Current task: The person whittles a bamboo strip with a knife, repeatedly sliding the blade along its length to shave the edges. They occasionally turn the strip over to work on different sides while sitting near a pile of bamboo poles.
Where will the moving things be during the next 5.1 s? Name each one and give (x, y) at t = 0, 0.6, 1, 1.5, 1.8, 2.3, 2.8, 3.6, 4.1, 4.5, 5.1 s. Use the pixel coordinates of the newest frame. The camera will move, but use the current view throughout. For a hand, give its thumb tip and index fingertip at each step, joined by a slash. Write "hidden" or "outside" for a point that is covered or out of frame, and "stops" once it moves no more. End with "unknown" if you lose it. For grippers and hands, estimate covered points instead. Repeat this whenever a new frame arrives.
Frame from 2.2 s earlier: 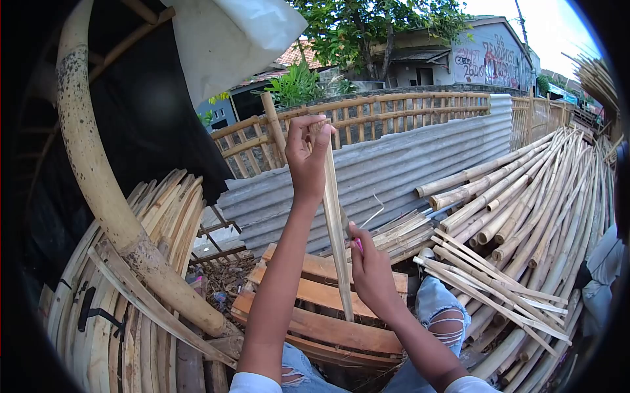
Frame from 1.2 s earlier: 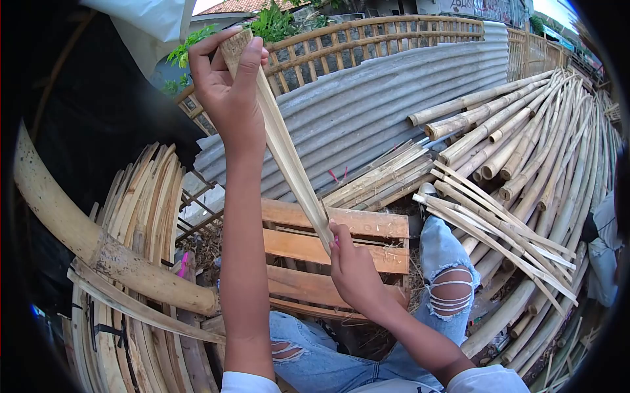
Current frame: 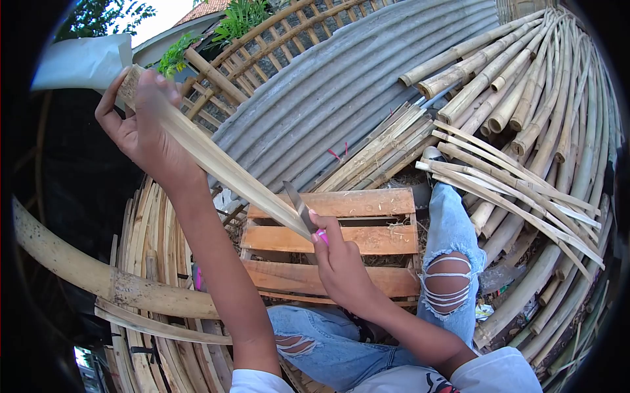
flat split bamboo strip: (231, 173) (238, 173) (232, 172) (212, 198) (202, 192) (189, 184) (197, 201) (190, 199) (197, 213) (199, 210) (203, 212)
knife with pink handle: (311, 225) (316, 229) (313, 225) (338, 257) (333, 255) (298, 233) (192, 166) (178, 153) (218, 167) (178, 140) (161, 131)
left hand: (151, 76)/(124, 79) (159, 63)/(127, 64) (156, 68)/(129, 69) (137, 95)/(119, 92) (143, 156)/(158, 119) (120, 124)/(131, 98) (123, 113)/(130, 93) (109, 132)/(124, 99) (102, 144)/(120, 99) (109, 136)/(127, 93) (115, 128)/(130, 92)
right hand: (316, 238)/(315, 215) (317, 248)/(317, 218) (316, 244)/(313, 221) (336, 261)/(336, 248) (333, 260)/(332, 248) (297, 241)/(296, 219) (190, 171)/(192, 151) (172, 164)/(177, 138) (216, 181)/(221, 161) (172, 150)/(180, 134) (152, 138)/(156, 117)

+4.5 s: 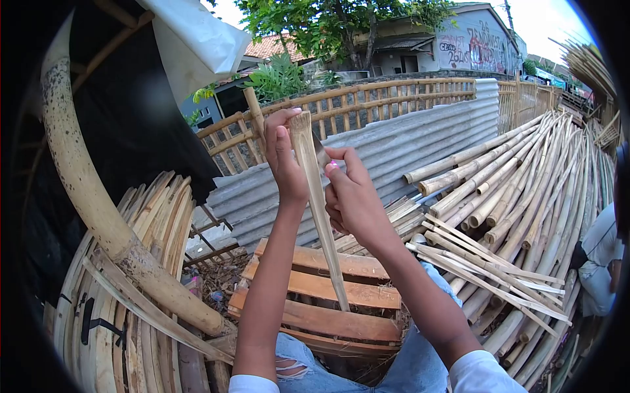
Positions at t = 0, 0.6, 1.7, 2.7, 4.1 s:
flat split bamboo strip: (318, 208) (318, 211) (307, 209) (314, 202) (305, 203)
knife with pink handle: (328, 163) (327, 153) (341, 281) (350, 301) (379, 263)
left hand: (276, 128)/(294, 111) (282, 127)/(296, 112) (280, 128)/(282, 112) (281, 124)/(286, 114) (288, 149)/(292, 127)
right hand: (328, 166)/(323, 160) (326, 154)/(322, 142) (342, 279)/(341, 271) (347, 303)/(347, 297) (381, 266)/(380, 259)

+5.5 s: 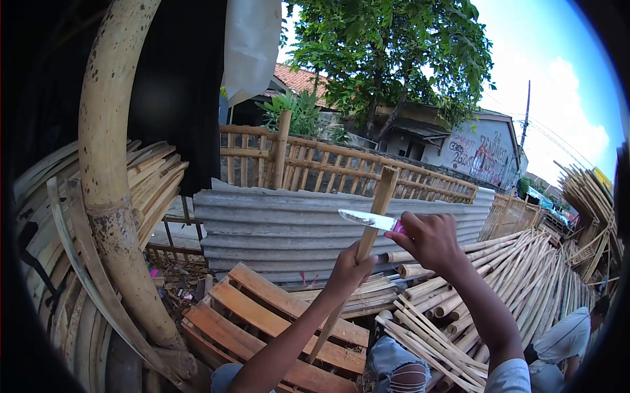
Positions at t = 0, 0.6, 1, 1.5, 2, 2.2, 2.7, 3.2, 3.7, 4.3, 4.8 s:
flat split bamboo strip: (358, 257) (342, 261) (347, 257) (359, 255) (350, 244) (359, 252) (335, 250) (334, 248) (329, 250) (332, 252) (336, 253)
knife with pink handle: (386, 224) (362, 241) (401, 160) (377, 236) (384, 188) (442, 118) (360, 236) (357, 202) (340, 234) (386, 129) (353, 230)
left hand: (378, 257)/(373, 255) (359, 253)/(357, 255) (360, 254)/(352, 255) (371, 264)/(366, 263) (362, 257)/(349, 256) (369, 270)/(355, 268) (349, 257)/(337, 259) (349, 254)/(336, 256) (344, 251)/(336, 255) (347, 254)/(334, 257) (349, 255)/(341, 258)
right hand: (386, 237)/(409, 233) (365, 251)/(384, 241) (402, 169)/(413, 176) (381, 246)/(397, 243) (386, 197)/(407, 199) (444, 126)/(447, 155) (363, 246)/(380, 242) (355, 214)/(381, 213) (339, 245)/(365, 239) (383, 135)/(411, 154) (350, 242)/(382, 240)

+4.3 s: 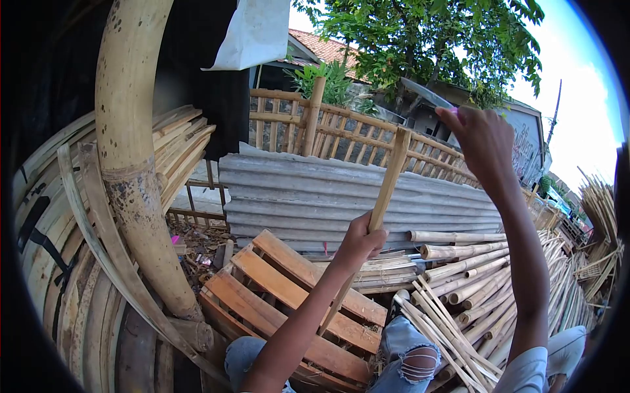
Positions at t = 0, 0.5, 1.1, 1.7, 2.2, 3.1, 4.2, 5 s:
flat split bamboo strip: (374, 226) (382, 226) (357, 215) (363, 219) (364, 219) (360, 218) (369, 221) (341, 217)
knife with pink handle: (442, 104) (402, 206) (372, 202) (419, 170) (383, 201) (377, 178) (435, 138) (391, 245)
left hand: (389, 230)/(375, 232) (392, 232)/(382, 233) (371, 226)/(358, 227) (381, 227)/(365, 229) (377, 225)/(378, 216) (373, 224)/(368, 221) (386, 229)/(373, 230) (355, 209)/(350, 212)
right hand: (440, 111)/(464, 134) (399, 218)/(429, 219) (374, 208)/(399, 205) (416, 175)/(433, 194) (381, 211)/(408, 209) (376, 191)/(402, 189) (432, 148)/(443, 169) (394, 240)/(393, 262)

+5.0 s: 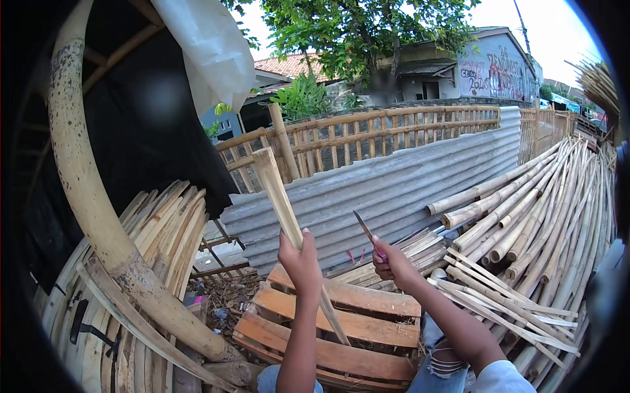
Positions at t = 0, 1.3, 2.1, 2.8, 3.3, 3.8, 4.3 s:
flat split bamboo strip: (297, 241) (313, 237) (332, 238) (344, 253) (349, 251) (338, 254) (331, 257)
knife with pink handle: (374, 244) (383, 246) (381, 209) (356, 218) (362, 178) (353, 241) (349, 261)
left hand: (305, 229)/(302, 234) (294, 255)/(288, 237) (319, 146)/(313, 134) (341, 145)/(333, 135) (347, 144)/(337, 132) (333, 147)/(321, 136) (320, 149)/(308, 138)
right hand: (375, 238)/(383, 260) (382, 252)/(385, 262) (384, 216)/(375, 194) (361, 205)/(352, 187) (374, 183)/(358, 182) (357, 245)/(352, 234) (355, 266)/(348, 251)

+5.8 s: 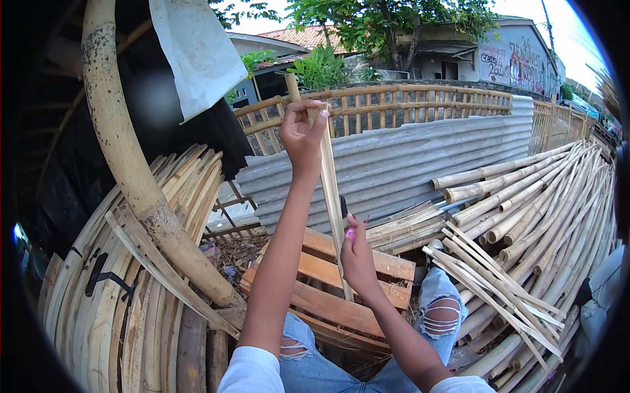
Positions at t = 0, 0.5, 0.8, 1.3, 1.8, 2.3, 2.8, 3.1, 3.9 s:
knife with pink handle: (348, 226) (339, 183) (340, 144) (343, 193) (349, 208) (353, 239) (354, 248) (348, 272) (350, 269)
left hand: (325, 112)/(316, 104) (315, 114)/(308, 106) (320, 112)/(315, 105) (311, 114)/(315, 107) (319, 115)/(316, 103) (334, 114)/(317, 99) (335, 116)/(314, 100) (321, 172)/(326, 172) (332, 177)/(334, 187)
right hand: (348, 236)/(348, 221) (340, 190)/(338, 176) (340, 150)/(339, 134) (343, 200)/(344, 182) (348, 213)/(347, 194) (350, 244)/(348, 232) (358, 254)/(352, 246) (349, 277)/(348, 268) (352, 274)/(353, 265)

